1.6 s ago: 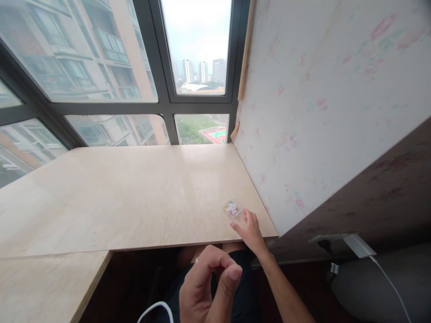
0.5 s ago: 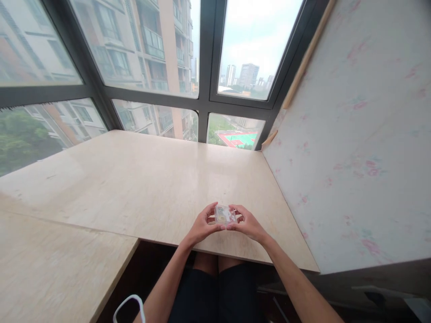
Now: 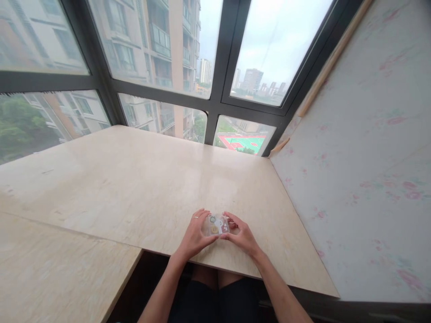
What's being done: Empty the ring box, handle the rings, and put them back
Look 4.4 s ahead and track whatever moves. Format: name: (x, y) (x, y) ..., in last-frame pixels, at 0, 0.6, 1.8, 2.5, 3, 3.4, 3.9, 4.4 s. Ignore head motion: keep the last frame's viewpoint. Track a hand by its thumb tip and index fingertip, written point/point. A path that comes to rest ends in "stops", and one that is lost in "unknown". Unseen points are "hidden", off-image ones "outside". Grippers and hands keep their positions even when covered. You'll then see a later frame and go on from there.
clear plastic box base: (218, 226) (217, 226) (222, 225) (214, 221) (205, 216) (197, 215) (156, 194) (149, 179)
clear plastic lid with white label: (218, 223) (218, 223) (236, 213) (237, 216) (230, 211) (227, 211) (217, 206) (216, 207)
bunch of small colorful rings: (218, 225) (218, 226) (221, 225) (213, 220) (204, 216) (197, 215) (177, 205) (159, 196)
left hand: (216, 233)/(211, 212) (218, 235)/(212, 217) (220, 235)/(214, 215) (216, 228)/(204, 215) (207, 222)/(194, 210) (199, 222)/(190, 208) (165, 197)/(152, 184) (157, 184)/(143, 169)
right hand: (221, 234)/(224, 212) (223, 232)/(221, 215) (236, 217)/(239, 206) (235, 218)/(242, 207) (232, 218)/(236, 208) (229, 217)/(232, 208) (218, 211)/(220, 203) (219, 213)/(220, 204)

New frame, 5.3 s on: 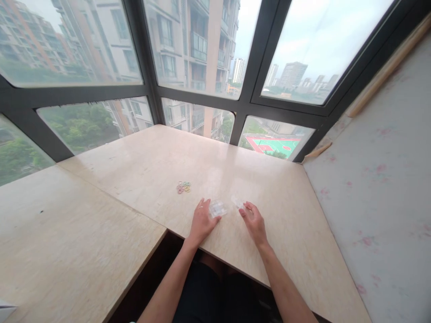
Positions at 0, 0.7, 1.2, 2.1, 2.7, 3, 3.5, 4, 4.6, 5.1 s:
clear plastic box base: (217, 210) (218, 206) (230, 210) (269, 221) stops
clear plastic lid with white label: (239, 204) (246, 207) (268, 212) (285, 215) stops
bunch of small colorful rings: (184, 188) (184, 188) (184, 188) (184, 188) (184, 188) (184, 188) (208, 186) stops
left hand: (218, 216)/(211, 200) (214, 213)/(207, 196) (228, 217)/(224, 196) (247, 213)/(244, 197) (203, 196)/(200, 184) (187, 185)/(188, 180) (197, 186)/(196, 176) (188, 187)/(187, 178) (191, 181)/(190, 175) (206, 190)/(207, 183)
right hand: (241, 210)/(245, 203) (247, 212)/(256, 204) (272, 217)/(280, 210) (299, 220)/(295, 215) (293, 220)/(291, 218) (294, 220)/(293, 219) (293, 221)/(291, 219) stops

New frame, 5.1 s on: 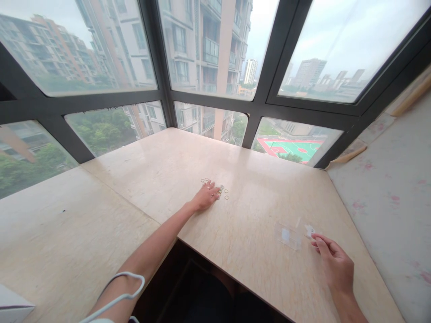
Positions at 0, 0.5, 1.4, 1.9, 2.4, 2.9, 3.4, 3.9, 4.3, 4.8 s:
bunch of small colorful rings: (220, 190) (210, 191) stops
left hand: (217, 196)/(219, 188) (194, 189)/(197, 187) (223, 214)/(224, 210) (235, 221)/(236, 219) (234, 221)/(237, 220) (234, 222)/(236, 221) (232, 223)/(236, 223) stops
right hand: (316, 238)/(314, 235) (317, 239)/(313, 236) (325, 239)/(318, 235) (318, 242)/(311, 235) (294, 244)/(304, 225) (291, 243)/(307, 224) (295, 254)/(299, 269) (249, 253)/(257, 267) stops

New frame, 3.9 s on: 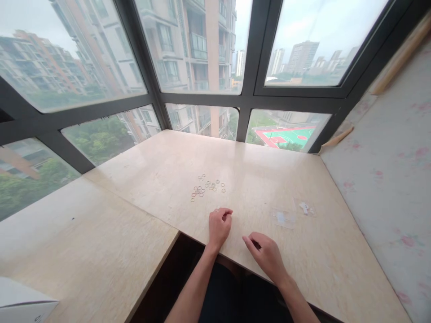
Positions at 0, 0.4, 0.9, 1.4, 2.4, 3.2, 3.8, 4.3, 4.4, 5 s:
left hand: (228, 215)/(233, 213) (227, 215)/(232, 214) (228, 214)/(232, 213) (228, 211)/(230, 209) (196, 190)/(200, 191) (193, 189)/(197, 191) (196, 192)/(197, 193) (192, 188)/(194, 188) (191, 187)/(192, 187) (193, 182)/(193, 180)
right hand: (245, 237)/(253, 249) (247, 236)/(253, 248) (248, 236)/(253, 248) (251, 232)/(255, 244) (253, 231)/(256, 244) unknown

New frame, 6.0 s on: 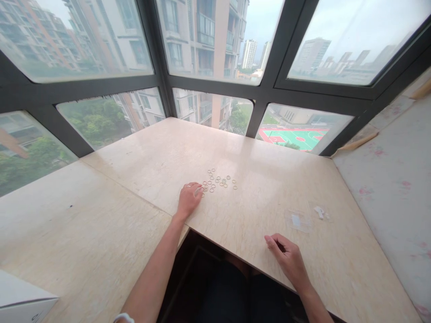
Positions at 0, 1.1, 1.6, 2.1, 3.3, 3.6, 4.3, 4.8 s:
left hand: (201, 189)/(202, 186) (205, 194)/(207, 191) (201, 190)/(203, 186) (194, 187)/(197, 185) (195, 186)/(197, 185) (195, 186)/(197, 185) (212, 191)/(212, 186) (210, 190)/(212, 188)
right hand: (267, 238)/(270, 250) (263, 235)/(268, 248) (264, 236)/(267, 247) (219, 201)/(219, 199) (209, 188)/(206, 187) (211, 189)/(208, 189) stops

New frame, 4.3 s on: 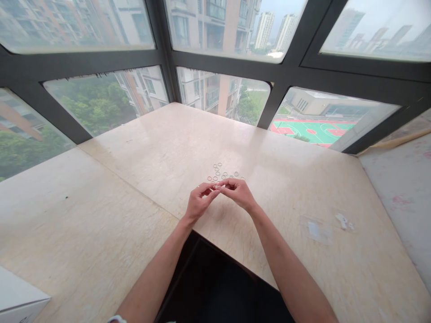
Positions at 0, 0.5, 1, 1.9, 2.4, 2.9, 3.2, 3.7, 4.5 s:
small thin ring: (216, 187) (216, 189) (217, 192) (203, 179) (202, 179) (202, 179) (203, 179) (205, 180) (206, 182)
left hand: (218, 191)/(218, 185) (216, 190)/(218, 187) (217, 191)/(218, 192) (203, 179)/(204, 180) (202, 179)/(204, 180) (202, 179)/(203, 179) (202, 179)/(204, 180) (203, 180)/(205, 180) (205, 182)/(207, 182)
right hand: (218, 188)/(217, 188) (219, 191)/(217, 188) (218, 193)/(219, 192) (215, 188)/(215, 190) (214, 194)/(216, 196) (216, 195)/(217, 198) (216, 195)/(219, 199) (217, 196)/(217, 197) (217, 186)/(221, 191)

